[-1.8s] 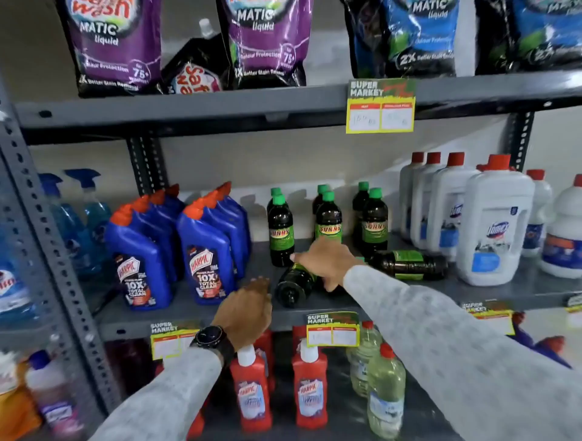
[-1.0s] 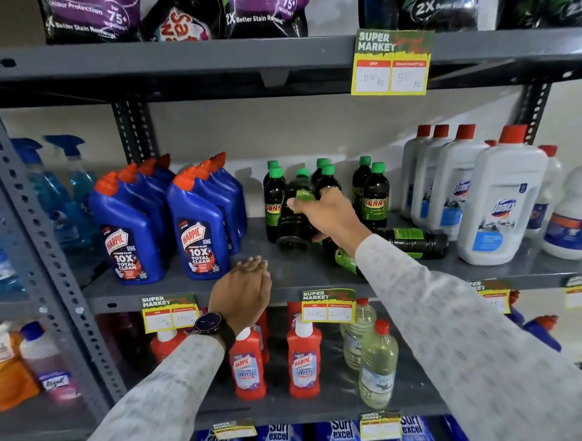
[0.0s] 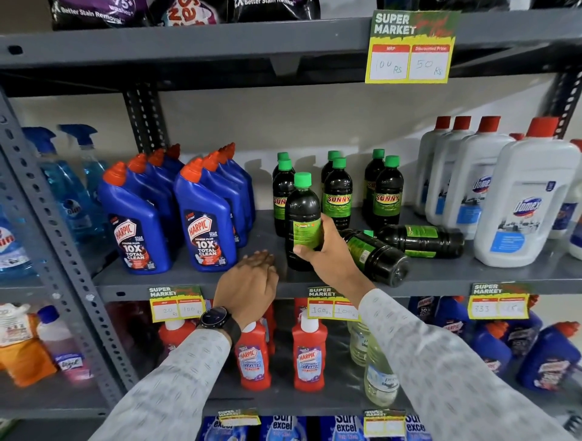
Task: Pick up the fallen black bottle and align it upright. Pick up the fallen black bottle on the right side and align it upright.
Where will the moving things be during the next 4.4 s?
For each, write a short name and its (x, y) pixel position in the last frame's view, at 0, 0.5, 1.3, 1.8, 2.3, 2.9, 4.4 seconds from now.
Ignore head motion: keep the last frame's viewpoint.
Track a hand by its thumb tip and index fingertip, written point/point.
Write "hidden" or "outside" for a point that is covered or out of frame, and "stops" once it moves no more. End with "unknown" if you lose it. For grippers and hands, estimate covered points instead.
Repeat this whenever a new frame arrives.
black bottle with green cap: (374, 256) (374, 256) (374, 256) (374, 256) (368, 254) (371, 206) (357, 225)
right hand: (294, 250)/(311, 217) (300, 251)/(307, 218) (294, 253)/(310, 216) (286, 253)/(311, 221) (352, 252)/(379, 239) (358, 208)/(379, 206) (347, 249)/(363, 224)

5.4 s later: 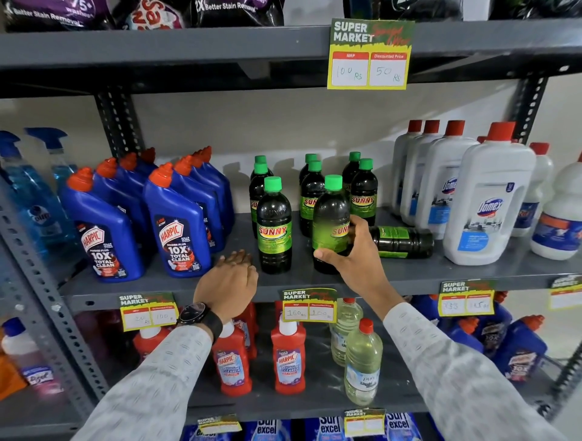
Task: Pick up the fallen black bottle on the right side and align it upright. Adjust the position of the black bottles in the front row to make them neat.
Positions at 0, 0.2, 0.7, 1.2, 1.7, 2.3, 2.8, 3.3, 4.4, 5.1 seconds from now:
black bottle with green cap: (394, 242) (394, 242) (394, 242) (394, 242) (383, 219) (390, 217) (387, 220) stops
left hand: (252, 267)/(248, 256) (252, 268)/(248, 257) (252, 268)/(248, 256) (253, 267)/(249, 256) (251, 267)/(247, 257) (254, 264)/(251, 252) (252, 265)/(250, 253) (253, 267)/(249, 254) (252, 260)/(244, 237) (276, 263)/(267, 236)
right hand: (316, 254)/(343, 219) (324, 248)/(345, 214) (316, 254)/(341, 224) (362, 230)/(367, 200) (364, 223)/(381, 198) (372, 217)/(402, 200) (361, 243)/(387, 217) (368, 243)/(387, 219) (382, 240)/(410, 223) (318, 261)/(338, 229)

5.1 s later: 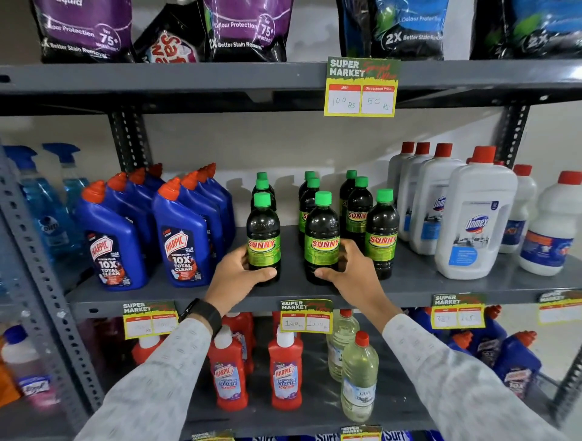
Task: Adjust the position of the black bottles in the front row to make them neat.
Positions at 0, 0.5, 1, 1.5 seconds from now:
left hand: (275, 274)/(267, 248) (269, 270)/(248, 240) (253, 288)/(240, 283) (254, 288)/(240, 286)
right hand: (315, 272)/(335, 242) (312, 273)/(332, 239) (362, 264)/(399, 235) (366, 267)/(393, 245)

